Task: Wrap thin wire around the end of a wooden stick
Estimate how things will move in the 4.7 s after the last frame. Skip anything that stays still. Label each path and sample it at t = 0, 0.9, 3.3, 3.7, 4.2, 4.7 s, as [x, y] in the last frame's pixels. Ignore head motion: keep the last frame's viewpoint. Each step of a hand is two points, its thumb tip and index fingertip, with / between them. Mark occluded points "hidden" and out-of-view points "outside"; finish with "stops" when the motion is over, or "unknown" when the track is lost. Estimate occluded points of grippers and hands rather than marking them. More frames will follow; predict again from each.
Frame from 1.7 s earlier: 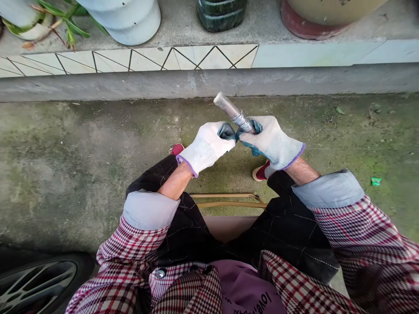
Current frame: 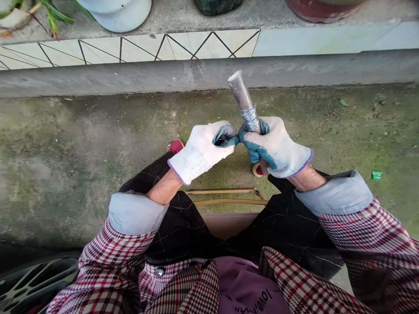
wooden stick: [251, 120] [257, 124] [235, 164] [235, 175] [234, 170] [234, 167]
thin silver wire: [249, 119] [251, 114] [223, 159] [223, 166] [224, 196] [226, 166]
left hand: [231, 143]/[230, 144] [229, 131]/[225, 132] [222, 175]/[226, 171] [222, 175]/[226, 173] [222, 192]/[224, 190] [223, 171]/[223, 172]
right hand: [239, 140]/[250, 140] [247, 129]/[247, 121] [235, 177]/[239, 176] [233, 187]/[231, 182] unknown

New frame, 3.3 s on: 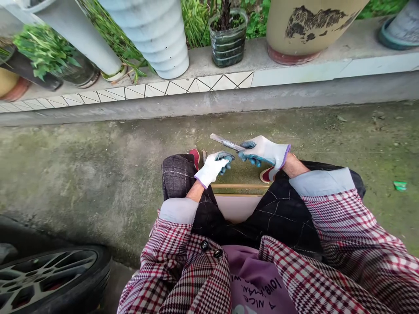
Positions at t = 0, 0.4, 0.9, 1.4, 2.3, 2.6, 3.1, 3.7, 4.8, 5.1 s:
wooden stick: [238, 147] [238, 154] [239, 157] [240, 160] [226, 148] [228, 145] [241, 168] [234, 153] [235, 158] [240, 175]
thin silver wire: [230, 146] [229, 151] [231, 180] [233, 158] [217, 146] [219, 142] [233, 168] [223, 151] [223, 156] [231, 175]
left hand: [229, 161]/[233, 159] [230, 162]/[232, 161] [229, 175]/[231, 176] [230, 161]/[231, 163] [220, 150]/[217, 152] [221, 155]/[221, 154] [224, 165]/[223, 165] [225, 160]/[224, 159] [223, 161]/[224, 160] [223, 164]/[224, 162]

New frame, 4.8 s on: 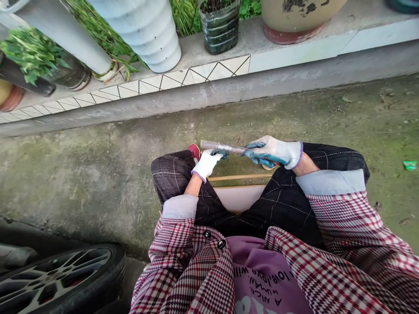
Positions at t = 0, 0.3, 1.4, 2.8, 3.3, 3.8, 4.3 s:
wooden stick: [236, 149] [242, 166] [242, 163] [242, 164] [239, 143] [241, 138] [240, 138]
thin silver wire: [224, 148] [233, 166] [233, 163] [232, 165] [228, 141] [230, 136] [229, 135]
right hand: [244, 154]/[244, 157] [252, 168]/[256, 170] [246, 163]/[253, 164] [248, 163]/[255, 162] [246, 149]/[251, 153] [245, 145]/[246, 147] [245, 145]/[247, 147]

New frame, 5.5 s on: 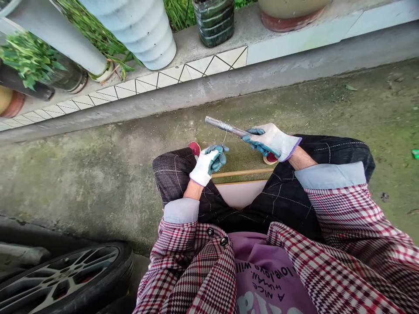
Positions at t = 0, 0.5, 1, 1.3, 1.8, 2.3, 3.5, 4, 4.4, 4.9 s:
wooden stick: [236, 131] [235, 134] [233, 138] [234, 147] [238, 134] [244, 152] [244, 153] [232, 149] stops
thin silver wire: [226, 129] [225, 133] [222, 137] [223, 147] [227, 132] [233, 152] [234, 154] [221, 147] stops
left hand: [222, 148]/[226, 150] [223, 150]/[221, 152] [222, 147]/[220, 152] [224, 153]/[223, 153] [223, 151]/[223, 152] [226, 155]/[226, 154] [227, 158]/[227, 156] [223, 156]/[222, 150] stops
right hand: [243, 139]/[245, 141] [242, 141]/[244, 144] [239, 144]/[242, 147] [244, 152]/[242, 153] [245, 142]/[244, 146] [253, 155]/[257, 155] [250, 157]/[256, 158] [239, 154]/[240, 158] [239, 154]/[239, 161] [242, 154]/[236, 147]

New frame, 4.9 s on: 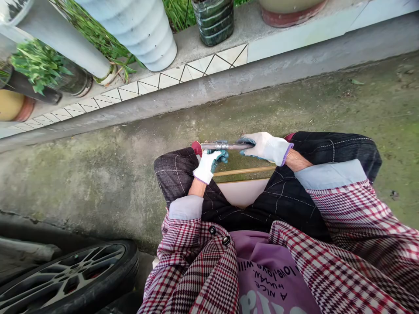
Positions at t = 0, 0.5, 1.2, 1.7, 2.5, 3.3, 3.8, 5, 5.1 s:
wooden stick: [232, 146] [232, 147] [232, 146] [233, 145] [243, 168] [240, 162] hidden [242, 141] [241, 139]
thin silver wire: [222, 146] [222, 146] [222, 146] [223, 143] [235, 170] [231, 163] [235, 141] [233, 142] [231, 139]
left hand: [224, 151]/[222, 148] [224, 154]/[222, 147] [225, 154]/[224, 147] [226, 151]/[223, 150] [230, 158]/[229, 156] [228, 153]/[228, 152] [229, 151]/[227, 151] [230, 154]/[232, 152] [231, 154]/[232, 152]
right hand: [243, 152]/[238, 145] [240, 155]/[243, 157] [240, 154]/[245, 154] [238, 151]/[240, 153] [254, 169]/[256, 168] [249, 165]/[248, 166] unknown

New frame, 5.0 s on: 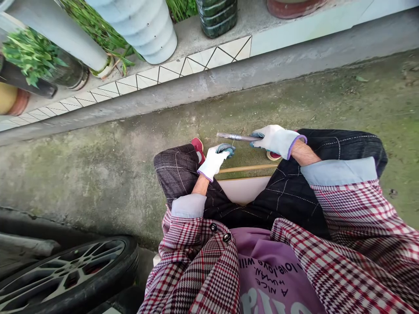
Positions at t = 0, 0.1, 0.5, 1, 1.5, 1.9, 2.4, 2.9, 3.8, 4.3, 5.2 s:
wooden stick: [244, 138] [243, 135] [245, 135] [243, 161] [247, 154] [242, 136] [245, 163] [245, 152] [247, 128] [246, 158] [242, 131]
thin silver wire: [234, 139] [233, 135] [235, 135] [233, 162] [239, 155] [232, 137] [236, 164] [238, 140] [238, 123] [238, 160] [233, 130]
left hand: [232, 151]/[233, 149] [233, 150]/[234, 149] [236, 157]/[239, 153] [230, 150]/[228, 148] [230, 153]/[232, 151] [230, 150]/[231, 148] [229, 152]/[229, 150] [231, 151]/[232, 150] [231, 150]/[232, 149] [225, 148]/[223, 146] [236, 151]/[234, 150]
right hand: [253, 144]/[253, 141] [250, 143]/[250, 141] [249, 142]/[250, 140] [253, 164]/[258, 163] [254, 154]/[256, 152] [249, 145]/[250, 144] [255, 164]/[257, 164] unknown

